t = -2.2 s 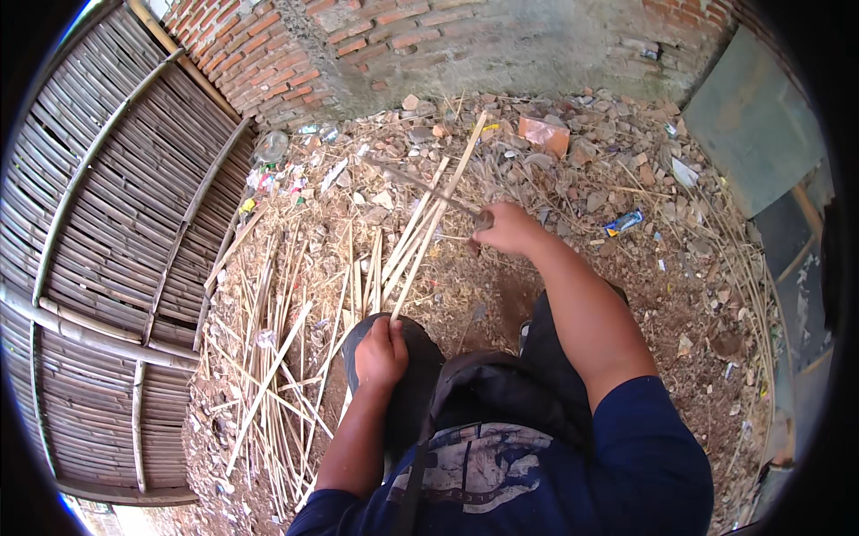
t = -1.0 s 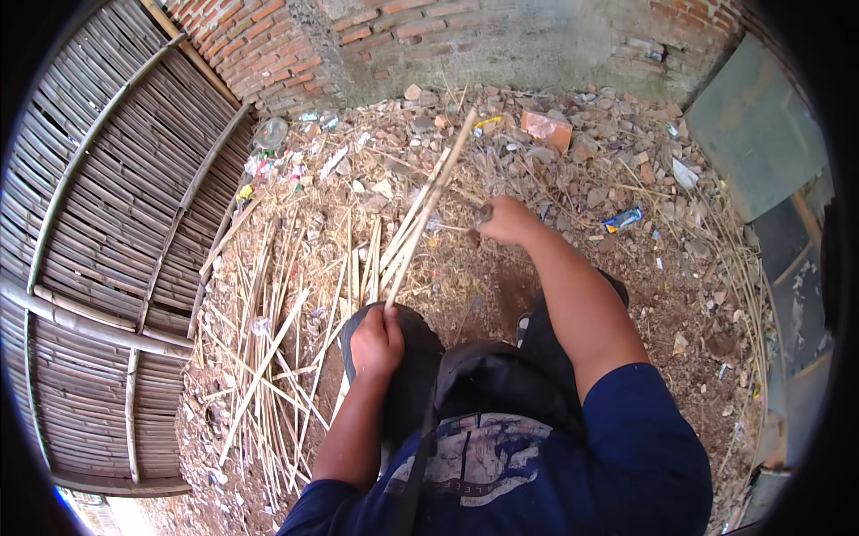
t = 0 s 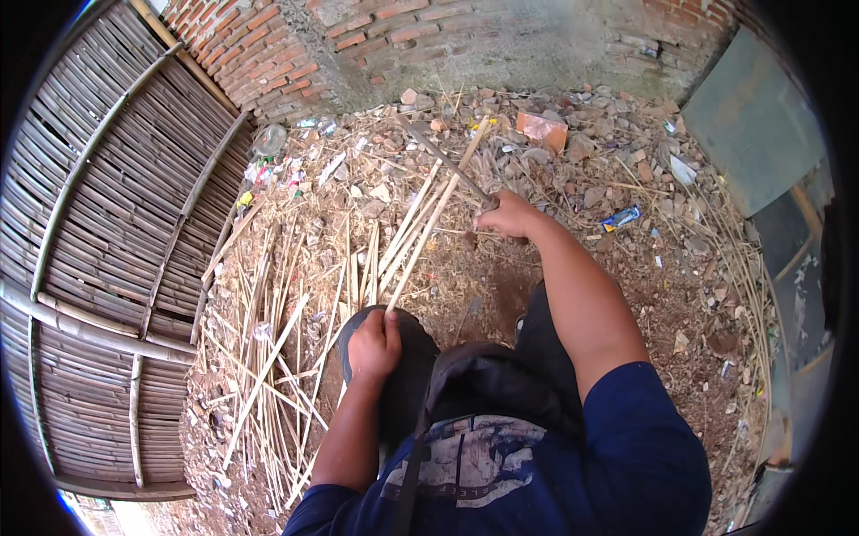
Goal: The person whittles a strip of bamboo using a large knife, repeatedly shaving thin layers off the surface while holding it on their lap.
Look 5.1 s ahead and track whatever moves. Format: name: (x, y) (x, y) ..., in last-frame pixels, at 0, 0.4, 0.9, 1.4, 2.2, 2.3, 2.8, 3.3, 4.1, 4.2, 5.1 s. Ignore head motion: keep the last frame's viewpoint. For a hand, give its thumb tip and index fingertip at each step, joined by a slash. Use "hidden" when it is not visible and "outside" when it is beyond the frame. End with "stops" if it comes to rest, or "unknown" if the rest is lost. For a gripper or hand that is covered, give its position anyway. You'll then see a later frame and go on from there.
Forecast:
large knife: (448, 163) (436, 186) (462, 172) (495, 154) (413, 232) (415, 233) (407, 223) (426, 190) (392, 290) (416, 256) (383, 275)
long bamboo strip: (438, 214) (430, 212) (431, 209) (430, 213) (427, 237) (426, 243) (394, 241) (419, 234) (410, 249) (416, 241) (417, 229)
left hand: (392, 314)/(386, 321) (391, 313)/(386, 318) (388, 311)/(384, 317) (394, 318)/(383, 320) (387, 318)/(381, 321) (388, 319)/(380, 322) (375, 321)/(372, 320) (384, 318)/(387, 327) (400, 328)/(385, 331) (407, 330)/(390, 332) (409, 345)/(386, 336)
right hand: (478, 226)/(484, 220) (482, 231)/(483, 217) (491, 219)/(494, 209) (500, 203)/(504, 194) (482, 242)/(485, 232) (483, 240)/(488, 232) (477, 233)/(483, 224) (476, 233)/(486, 228) (462, 287)/(463, 271) (473, 269)/(478, 254) (451, 271)/(449, 264)

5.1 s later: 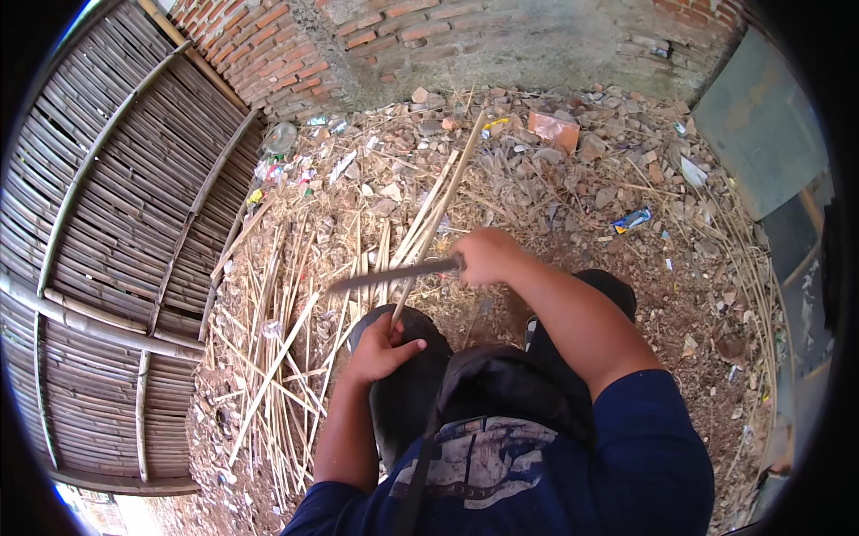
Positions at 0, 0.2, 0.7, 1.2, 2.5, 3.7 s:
large knife: (399, 273) (425, 208) (438, 179) (447, 179) hidden (513, 164)
right hand: (468, 271)/(466, 264) (481, 245)/(482, 239) (499, 220)/(498, 215) (502, 227)/(501, 218) (488, 253)/(486, 247) (512, 203)/(519, 193)

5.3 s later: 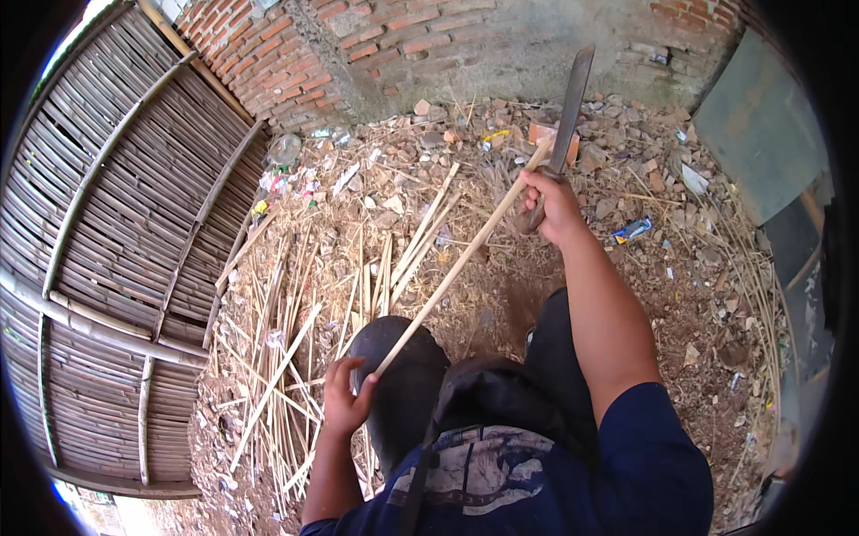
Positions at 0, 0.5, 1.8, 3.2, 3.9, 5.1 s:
large knife: (569, 118) (518, 164) (423, 273) (429, 263) (411, 320) (403, 311)
long bamboo strip: (458, 267) (436, 281) (418, 294) (431, 302) (427, 309) (411, 298)
left hand: (372, 377)/(360, 363) (358, 423)/(355, 431) (365, 416)/(363, 425) stops
right hand: (524, 173)/(524, 178) (501, 200)/(515, 205) (478, 296)/(482, 274) (485, 288)/(481, 269) (474, 314)/(472, 298) (467, 313)/(465, 304)

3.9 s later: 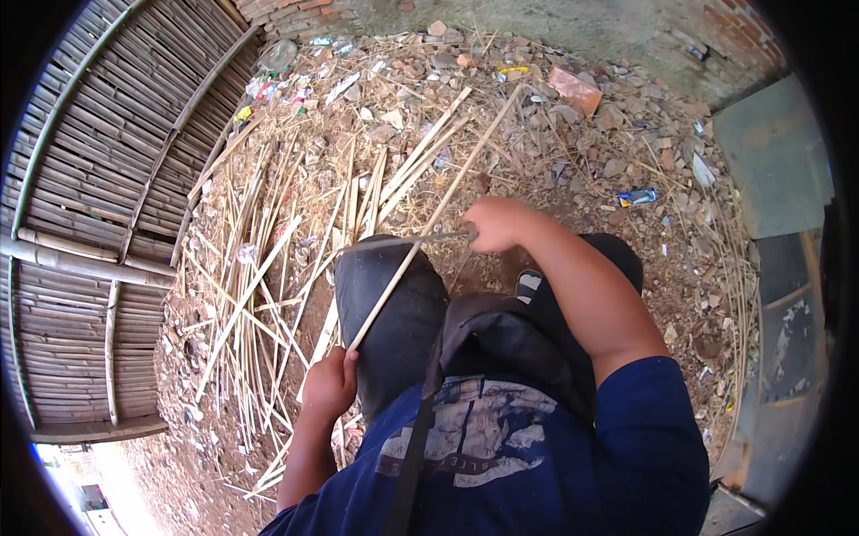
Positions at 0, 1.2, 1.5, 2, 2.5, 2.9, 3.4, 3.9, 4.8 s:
large knife: (407, 241) (399, 230) (423, 186) (433, 179) (432, 183) (430, 176) (415, 208) (410, 226) (412, 217)
long bamboo strip: (427, 230) (411, 216) (413, 213) (418, 215) (415, 215) (415, 206) (419, 204) stops
right hand: (478, 244)/(476, 225) (472, 241)/(469, 231) (480, 222)/(478, 208) (486, 213)/(484, 200) (482, 223)/(480, 209) (485, 221)/(484, 200) (485, 224)/(483, 211) (478, 238)/(478, 223) (476, 240)/(475, 220)

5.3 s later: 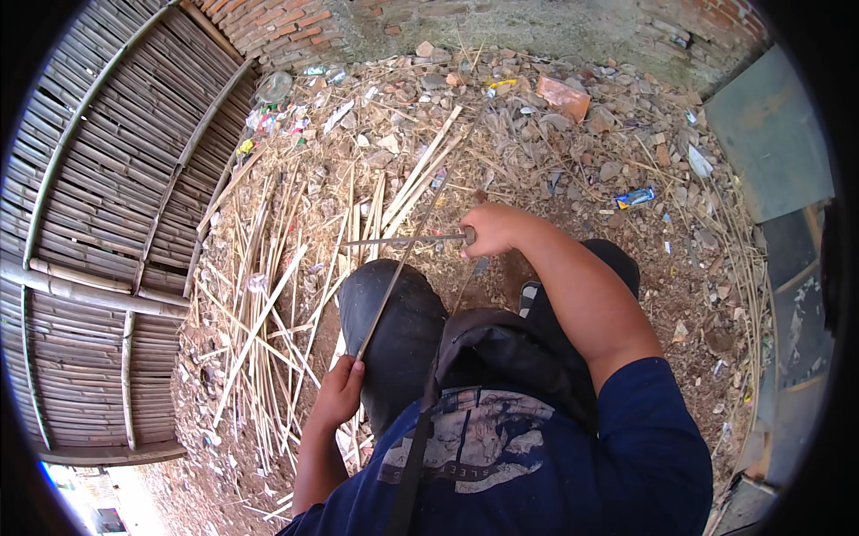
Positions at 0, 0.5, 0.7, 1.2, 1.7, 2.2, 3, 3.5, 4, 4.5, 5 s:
large knife: (407, 240) (406, 242) (405, 240) (408, 232) (406, 231) (406, 231) (407, 217) (425, 198) (444, 184) (412, 230) (403, 246)
right hand: (467, 258)/(471, 238) (462, 260)/(471, 240) (459, 260)/(469, 238) (464, 261)/(463, 243) (469, 252)/(457, 240) (471, 249)/(463, 239) (471, 243)/(461, 233) (477, 230)/(468, 218) (486, 217)/(485, 205) (471, 250)/(469, 232) (464, 258)/(462, 241)

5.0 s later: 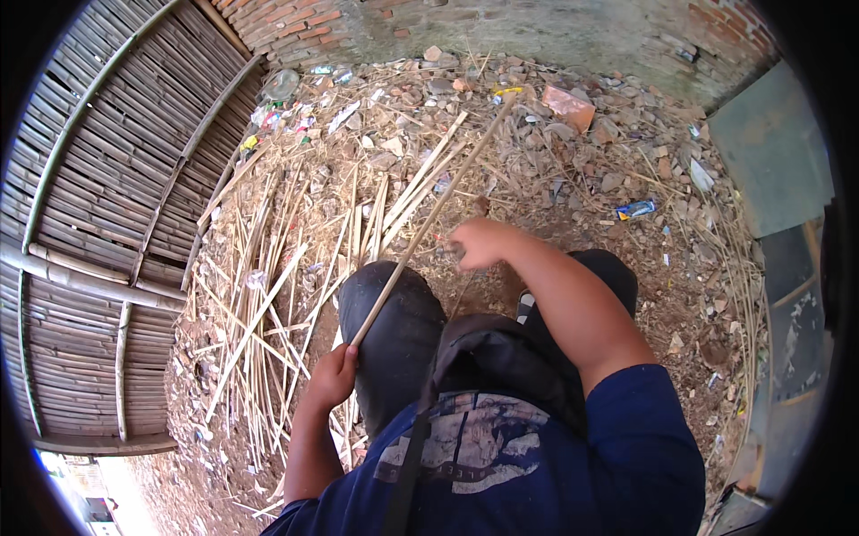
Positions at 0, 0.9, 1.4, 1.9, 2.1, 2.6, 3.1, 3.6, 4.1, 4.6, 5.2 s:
large knife: (403, 249) (423, 203) (402, 239) (427, 212) (383, 275) (482, 173) (449, 202) (482, 147) (534, 186) (525, 175) (530, 181)
long bamboo strip: (427, 225) (404, 246) (401, 255) (409, 266) (409, 262) (336, 218) hidden hidden hidden hidden hidden
bunch of thin bamboo strips: (365, 237) (365, 237) (365, 237) (365, 237) (365, 237) (365, 237) (365, 237) (365, 237) (331, 282) (329, 279) (338, 276)
left hand: (352, 348)/(352, 362) (340, 400)/(323, 408) (335, 381)/(328, 394) (340, 372)/(329, 382) (342, 371)/(332, 383) (308, 379)/(306, 387) (283, 387)/(256, 383) (358, 394)/(338, 387) (373, 382)/(352, 382) (368, 380)/(355, 380) (381, 382)/(369, 382)
right hand: (463, 263)/(461, 246) (477, 237)/(483, 223) (464, 256)/(459, 240) (482, 238)/(481, 227) (460, 270)/(450, 262) (502, 206)/(508, 197) (485, 228)/(486, 205) (527, 194)/(533, 171) (572, 223)/(577, 210) (566, 214)/(572, 203) (566, 220)/(574, 194)

